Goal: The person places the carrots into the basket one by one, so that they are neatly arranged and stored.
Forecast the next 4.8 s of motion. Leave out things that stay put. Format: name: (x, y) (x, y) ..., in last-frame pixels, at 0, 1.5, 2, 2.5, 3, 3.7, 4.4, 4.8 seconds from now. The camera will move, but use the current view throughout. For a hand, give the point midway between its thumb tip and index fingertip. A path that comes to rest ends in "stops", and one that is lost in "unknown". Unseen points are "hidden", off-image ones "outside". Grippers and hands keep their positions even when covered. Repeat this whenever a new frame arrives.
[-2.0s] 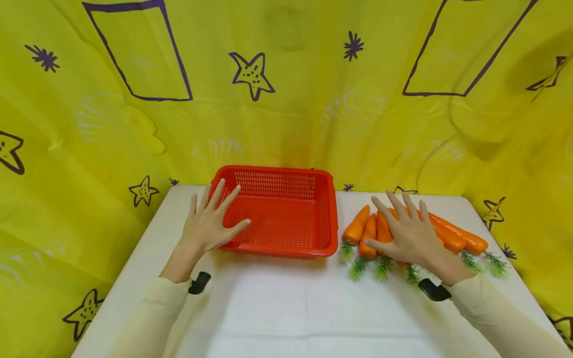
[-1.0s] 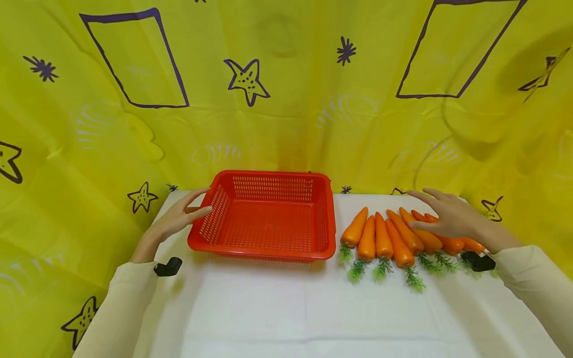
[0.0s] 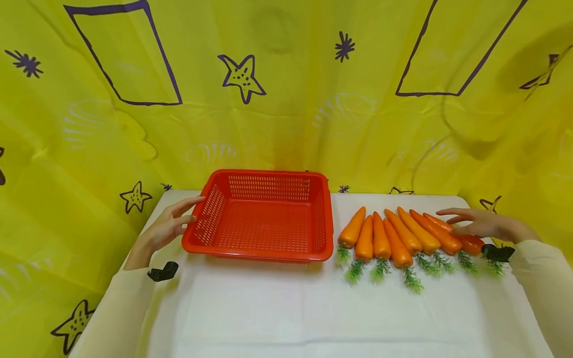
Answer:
orange toy carrot: (462, 238) (457, 237) (462, 222) (449, 202) (415, 194) (321, 182) (242, 205) (235, 214)
right hand: (448, 223) (447, 227) (458, 212) (448, 193) (413, 182) (316, 172) (240, 195) (232, 205)

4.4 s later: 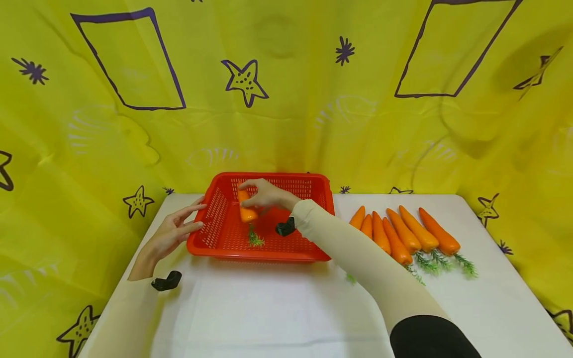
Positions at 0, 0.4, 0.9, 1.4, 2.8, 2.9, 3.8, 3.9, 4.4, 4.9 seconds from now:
orange toy carrot: (246, 207) (239, 217) (234, 221) (227, 225) stops
right hand: (243, 197) (235, 208) (231, 212) (229, 215) (292, 186) (302, 184) (393, 188) (400, 188) (430, 193) (443, 199)

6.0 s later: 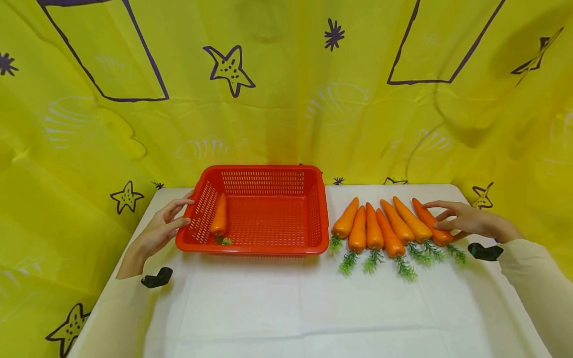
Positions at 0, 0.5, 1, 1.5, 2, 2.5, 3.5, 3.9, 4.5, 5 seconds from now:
orange toy carrot: (432, 224) (433, 224) (433, 224) (437, 222) (445, 203) (434, 190) (332, 178) (293, 183) (252, 202) (241, 212)
right hand: (434, 218) (432, 219) (432, 218) (435, 216) (443, 198) (432, 184) (329, 171) (288, 178) (249, 197) (238, 207)

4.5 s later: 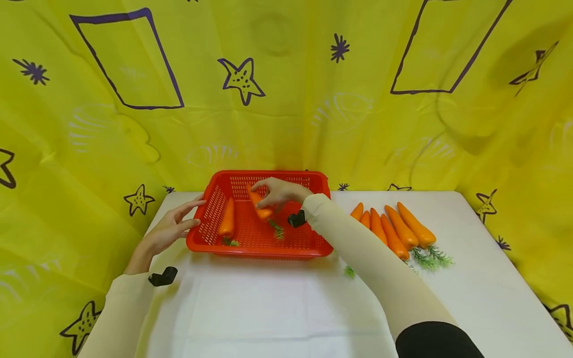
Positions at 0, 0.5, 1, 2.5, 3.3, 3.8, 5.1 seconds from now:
orange toy carrot: (260, 205) (248, 214) (240, 219) stops
right hand: (257, 200) (246, 210) (239, 212) (256, 212) (351, 181) (403, 184) (415, 218)

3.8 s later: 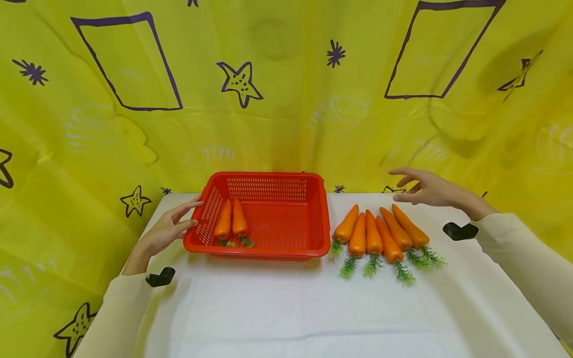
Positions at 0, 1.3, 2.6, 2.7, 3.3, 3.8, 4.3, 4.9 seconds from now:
light orange toy carrot: (411, 228) (411, 228) (410, 227) (411, 227) (420, 213) (420, 208) (410, 202) (362, 185)
right hand: (397, 186) (409, 219) (406, 220) (407, 220) (413, 205) (413, 199) (403, 194) (357, 178)

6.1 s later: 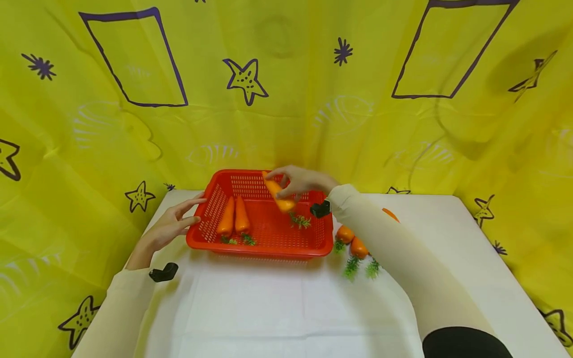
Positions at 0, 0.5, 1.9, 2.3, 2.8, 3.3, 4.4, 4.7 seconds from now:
light orange toy carrot: (279, 194) (265, 207) (254, 219) stops
right hand: (274, 189) (261, 200) (251, 214) (251, 215) (258, 214) (280, 202) (384, 189) (390, 193)

